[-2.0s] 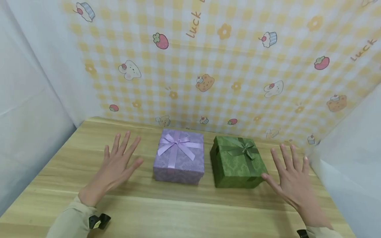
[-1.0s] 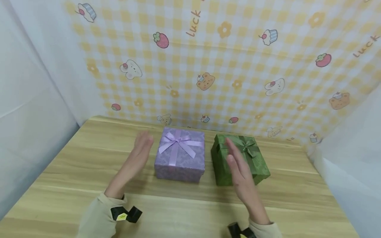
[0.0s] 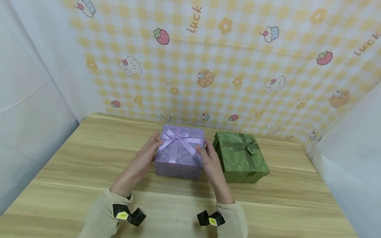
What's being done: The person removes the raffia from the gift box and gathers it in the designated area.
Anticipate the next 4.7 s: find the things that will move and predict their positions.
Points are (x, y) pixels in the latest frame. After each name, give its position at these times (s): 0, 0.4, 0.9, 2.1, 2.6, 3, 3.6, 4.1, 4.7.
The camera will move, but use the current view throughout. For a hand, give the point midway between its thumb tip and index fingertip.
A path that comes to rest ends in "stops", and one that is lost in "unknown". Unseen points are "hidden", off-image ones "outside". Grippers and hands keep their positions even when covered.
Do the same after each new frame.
left hand: (157, 136) (155, 136) (156, 137) (159, 150) (161, 151) (163, 151) (164, 151) stops
right hand: (199, 141) (199, 145) (197, 145) (191, 155) (193, 156) (192, 156) (191, 154) stops

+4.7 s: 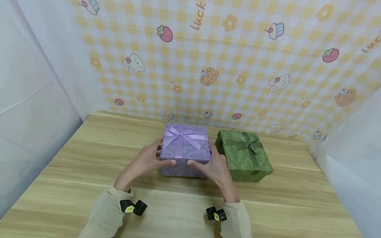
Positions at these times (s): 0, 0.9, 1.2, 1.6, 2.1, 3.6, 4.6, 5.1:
left hand: (169, 149) (166, 157) (166, 158) (166, 157) (167, 157) (167, 153) (169, 148) (168, 146)
right hand: (196, 150) (202, 147) (202, 147) (203, 146) (206, 145) (205, 146) (207, 143) (211, 139)

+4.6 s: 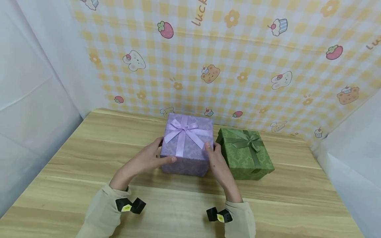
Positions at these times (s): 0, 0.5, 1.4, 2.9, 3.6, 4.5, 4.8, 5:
purple gift box lid with ribbon bow: (187, 138) (188, 135) (193, 122) (157, 138) (128, 138) (119, 142) (122, 143) (123, 144)
left hand: (170, 146) (169, 144) (162, 133) (112, 116) (93, 115) (93, 123) (97, 125) (99, 125)
right hand: (208, 141) (212, 137) (216, 136) (194, 139) (159, 140) (139, 145) (139, 147) (139, 148)

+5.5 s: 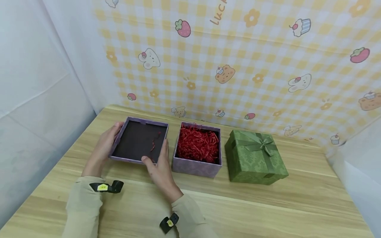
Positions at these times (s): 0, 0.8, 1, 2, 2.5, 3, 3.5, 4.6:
left hand: (116, 123) (118, 127) (118, 127) (114, 121) (125, 116) (155, 126) (181, 143) unknown
right hand: (152, 147) (152, 150) (152, 151) (146, 158) (144, 154) (193, 135) (216, 130) (194, 121)

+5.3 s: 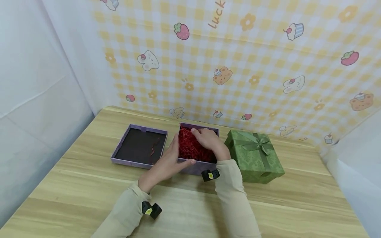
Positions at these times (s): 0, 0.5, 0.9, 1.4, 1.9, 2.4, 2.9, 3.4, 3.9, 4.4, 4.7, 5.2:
right hand: (191, 130) (191, 127) (185, 134) (182, 140) (181, 141) (176, 144) (176, 149) (178, 158) (182, 160) (183, 158) (185, 152) (187, 145)

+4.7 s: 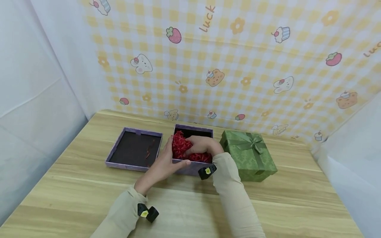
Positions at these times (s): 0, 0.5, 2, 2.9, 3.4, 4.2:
bunch of red raffia: (189, 149) (191, 145) (195, 135) (194, 140) (188, 172) (183, 195)
right hand: (180, 154) (182, 146) (187, 127) (186, 134) (178, 165) (173, 187)

